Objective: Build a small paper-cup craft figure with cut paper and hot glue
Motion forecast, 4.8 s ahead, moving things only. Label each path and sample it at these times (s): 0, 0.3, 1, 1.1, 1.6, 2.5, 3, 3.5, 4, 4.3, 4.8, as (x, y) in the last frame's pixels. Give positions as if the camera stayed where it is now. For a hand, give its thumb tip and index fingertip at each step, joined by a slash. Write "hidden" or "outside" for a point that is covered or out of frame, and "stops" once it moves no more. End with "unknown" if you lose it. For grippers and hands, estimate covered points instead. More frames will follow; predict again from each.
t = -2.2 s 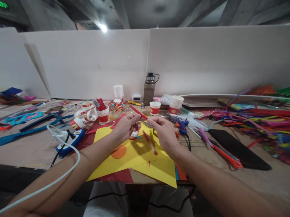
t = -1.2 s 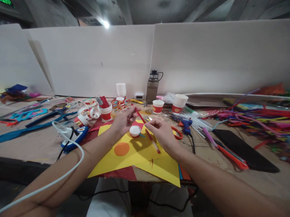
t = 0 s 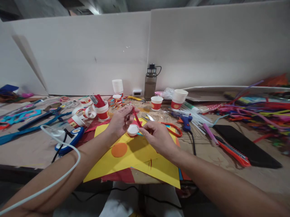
red paper strip: (137, 118) (137, 120) (137, 120) (137, 120) (134, 116) (130, 107) (130, 108) (131, 108) (131, 109) (130, 109) (134, 110)
scissors with yellow and red handles: (162, 125) (162, 125) (158, 125) (159, 124) (159, 116) (154, 126) (154, 126) (153, 127) (152, 127) (152, 127) (155, 123)
right hand: (140, 129)/(143, 135) (139, 131)/(142, 138) (159, 133)/(160, 125) (160, 132)/(162, 123) (157, 126)/(151, 120) (149, 131)/(144, 127) (150, 131)/(144, 127) (147, 128)/(144, 129) (147, 128)/(143, 132) (147, 129)/(151, 141) (155, 126)/(156, 123)

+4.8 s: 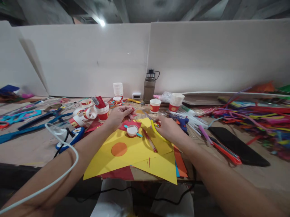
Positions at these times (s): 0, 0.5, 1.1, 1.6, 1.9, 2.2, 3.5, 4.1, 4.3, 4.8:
red paper strip: (134, 110) (137, 114) (138, 121) (141, 125) (139, 124) (140, 126) (145, 123) (145, 120) stops
scissors with yellow and red handles: (154, 123) (154, 132) stops
left hand: (135, 108)/(134, 111) (139, 111)/(141, 115) (142, 116)/(142, 123) (147, 121)/(145, 129) (145, 118)/(144, 126) (148, 119)/(144, 128) (147, 120)/(149, 127) (150, 124)/(150, 126) (148, 123)/(151, 127) (150, 125)/(149, 129)
right hand: (154, 126)/(154, 123) (145, 114)/(145, 111) (143, 114)/(144, 116) (146, 114)/(146, 116) (145, 111)/(143, 113) (142, 115)/(143, 117) (146, 111)/(147, 114) stops

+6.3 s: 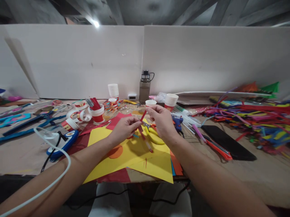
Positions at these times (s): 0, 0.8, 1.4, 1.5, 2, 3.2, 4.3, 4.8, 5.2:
red paper strip: (143, 117) (130, 112) (131, 112) (133, 113) (136, 117) (136, 116) (138, 115) stops
left hand: (144, 122)/(142, 127) (128, 107)/(130, 110) (132, 111)/(131, 116) (134, 114)/(133, 117) (135, 117)/(134, 119) (135, 117)/(135, 118) (137, 118)/(135, 116) (138, 117)/(134, 117) (139, 118)/(137, 113)
right hand: (146, 107)/(147, 111) (139, 116)/(141, 119) (139, 115)/(141, 118) (139, 115)/(141, 117) (138, 115)/(139, 117) (138, 115)/(139, 116) (138, 114)/(141, 116) (140, 112)/(141, 114) (140, 112)/(141, 113)

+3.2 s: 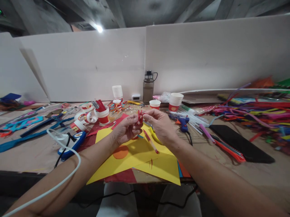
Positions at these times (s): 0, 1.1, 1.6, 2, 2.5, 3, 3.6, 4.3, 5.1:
red paper strip: (140, 117) (142, 116) (142, 115) (142, 114) (142, 116) (142, 118) (142, 119) (142, 122) (142, 122)
left hand: (139, 118)/(139, 119) (141, 119)/(139, 117) (142, 118)/(139, 118) (143, 119)/(142, 114) (145, 120)/(144, 116) (145, 121)/(146, 116) (145, 122)/(146, 120) (146, 119)/(145, 121) (143, 121)/(146, 119)
right hand: (142, 116)/(144, 117) (143, 115)/(145, 117) (144, 113)/(146, 114) (144, 113)/(145, 114) (144, 114)/(144, 113) (143, 115)/(143, 115) (142, 116)/(142, 116) (142, 116)/(143, 116) (142, 116)/(144, 110)

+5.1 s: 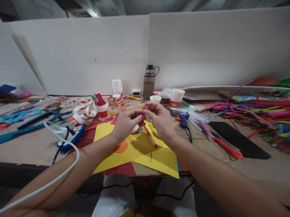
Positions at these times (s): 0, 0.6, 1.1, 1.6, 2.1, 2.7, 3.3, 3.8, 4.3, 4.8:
red paper strip: (143, 117) (143, 117) (143, 118) (143, 118) (144, 114) (140, 108) (140, 109) (138, 108) (136, 108) (139, 109)
left hand: (144, 116)/(147, 114) (145, 115)/(147, 117) (146, 115)/(148, 115) (146, 116)/(148, 117) (147, 116)/(148, 115) (142, 109)/(139, 108) (137, 106)/(137, 108) (139, 109)/(139, 110) (141, 109)/(138, 110) (143, 111)/(140, 114)
right hand: (143, 111)/(145, 105) (143, 111)/(144, 108) (144, 111)/(143, 107) (143, 111)/(144, 109) (144, 111)/(146, 111) (145, 110)/(147, 111) (142, 113)/(144, 106) (142, 112)/(142, 110) (144, 110)/(142, 110) (143, 113)/(141, 115)

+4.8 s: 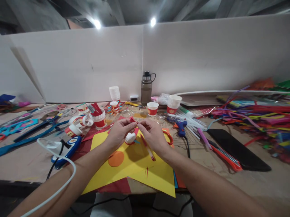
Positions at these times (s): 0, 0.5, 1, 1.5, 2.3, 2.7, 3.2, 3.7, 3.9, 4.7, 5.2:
red paper strip: (134, 121) (133, 121) (133, 122) (130, 116) (123, 116) (125, 118) (125, 118) (125, 118) (125, 119) (129, 118) (131, 125)
scissors with yellow and red handles: (161, 134) (161, 134) (161, 134) (152, 125) (149, 129) (147, 130) (148, 130) (147, 130) (147, 131) (149, 130) (148, 138)
left hand: (137, 124)/(135, 125) (136, 122)/(135, 125) (135, 121)/(130, 127) (132, 119)/(129, 122) (125, 118)/(121, 119) (127, 121)/(123, 122) (127, 122)/(124, 123) (127, 122)/(124, 124) (127, 122)/(124, 124) (130, 121)/(127, 123) (133, 129)/(134, 133)
right hand: (138, 125)/(136, 127) (137, 126)/(136, 130) (151, 126)/(152, 127) (154, 131)/(151, 123) (144, 131)/(146, 136) (141, 134)/(147, 139) (141, 131)/(146, 138) (142, 131)/(142, 139) (143, 131)/(143, 140) (151, 134)/(149, 128) (129, 127)/(126, 124)

